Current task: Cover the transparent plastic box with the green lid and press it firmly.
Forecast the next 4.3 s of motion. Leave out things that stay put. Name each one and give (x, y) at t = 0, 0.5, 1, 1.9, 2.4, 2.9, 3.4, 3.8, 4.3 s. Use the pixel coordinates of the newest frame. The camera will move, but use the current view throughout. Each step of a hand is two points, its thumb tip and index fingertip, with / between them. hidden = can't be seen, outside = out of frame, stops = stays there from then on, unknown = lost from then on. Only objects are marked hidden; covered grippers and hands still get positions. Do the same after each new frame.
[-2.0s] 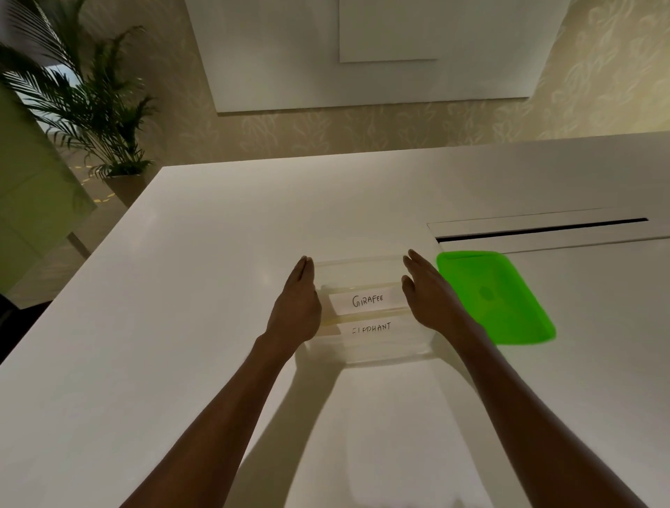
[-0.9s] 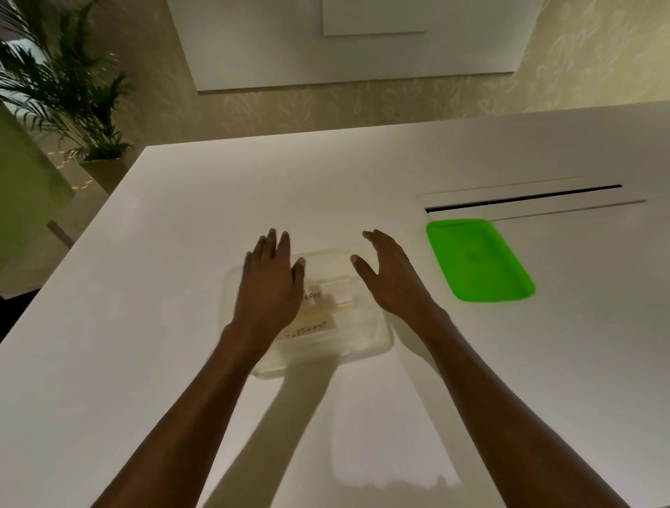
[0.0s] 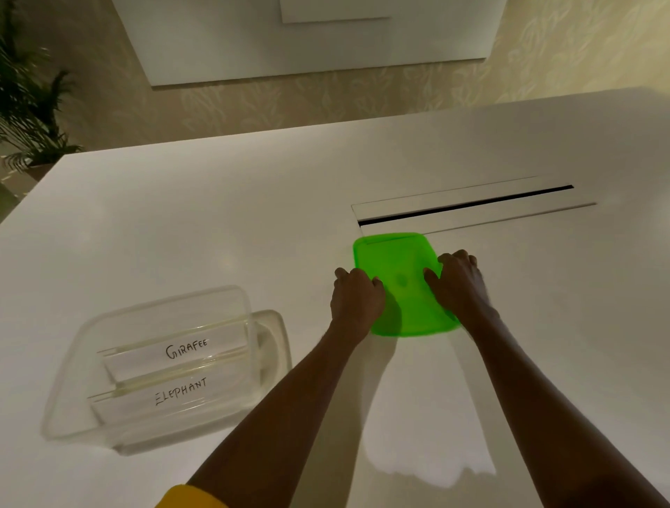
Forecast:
green plastic lid: (403, 284) (388, 262) (306, 207) outside (90, 333) (143, 326) (170, 341) (171, 346) (172, 352)
left hand: (372, 280)/(358, 285) (333, 271)/(331, 255) (249, 218)/(246, 195) (37, 280)/(44, 248) (24, 299)/(47, 283) (62, 294)/(73, 278) (85, 310)/(103, 303) (88, 313)/(105, 306) (87, 324)/(108, 316)
right hand: (428, 273)/(443, 266) (426, 250)/(430, 237) (367, 198)/(370, 177) (99, 248)/(74, 228) (71, 387)/(86, 309) (215, 257)/(209, 250) (229, 293)/(237, 276) (230, 298)/(238, 280) (226, 304)/(239, 282)

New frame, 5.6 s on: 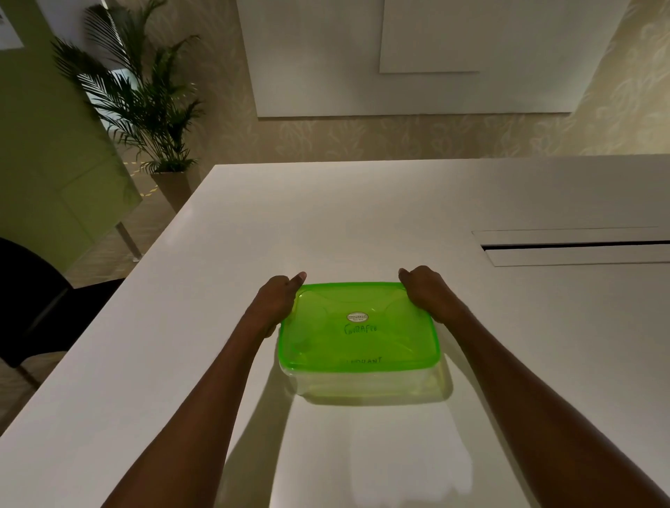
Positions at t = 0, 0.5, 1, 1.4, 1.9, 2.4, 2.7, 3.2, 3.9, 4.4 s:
left hand: (301, 270)/(288, 293) (379, 283)/(374, 264) (380, 289)/(374, 270) (381, 289)/(375, 269) (377, 287)/(375, 266) (321, 271)/(330, 255) (289, 300)/(277, 294) (287, 323)/(286, 369) (284, 327)/(285, 363) (283, 315)/(275, 358)
right hand: (402, 271)/(406, 287) (394, 263)/(401, 282) (419, 305)/(420, 340) (427, 316)/(428, 358) (415, 296)/(422, 294) (315, 311)/(321, 280) stops

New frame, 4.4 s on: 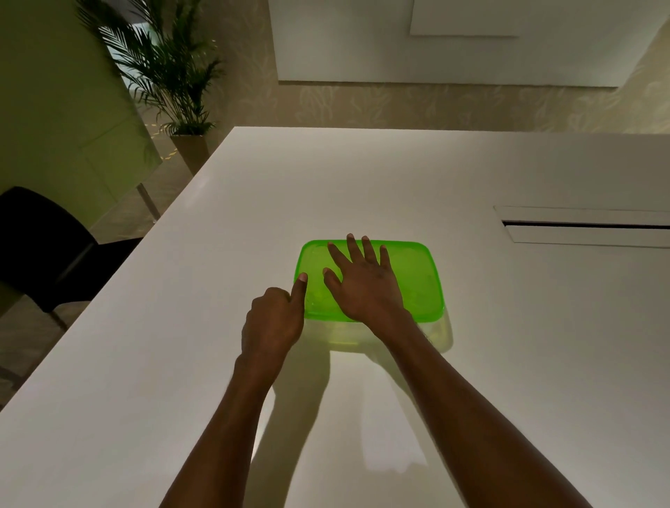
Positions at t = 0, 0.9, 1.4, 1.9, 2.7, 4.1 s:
left hand: (299, 271)/(288, 311) (334, 229)/(320, 247) (322, 215)/(306, 235) (300, 261)/(289, 287) (291, 267)/(301, 303) (361, 265)/(360, 238)
right hand: (327, 269)/(334, 241) (391, 225)/(405, 249) (404, 218)/(412, 245) (434, 265)/(440, 295) (443, 274)/(432, 307) (371, 264)/(376, 240)

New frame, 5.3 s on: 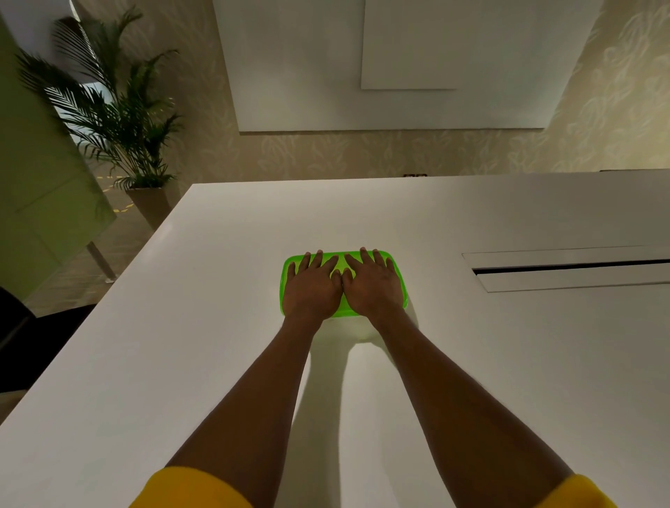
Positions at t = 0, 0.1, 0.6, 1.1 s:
left hand: (335, 271)/(334, 255) (335, 271)/(334, 254) (334, 271)/(330, 254) (328, 256)/(323, 230)
right hand: (347, 271)/(350, 254) (347, 271)/(350, 254) (347, 271)/(351, 255) (352, 260)/(357, 238)

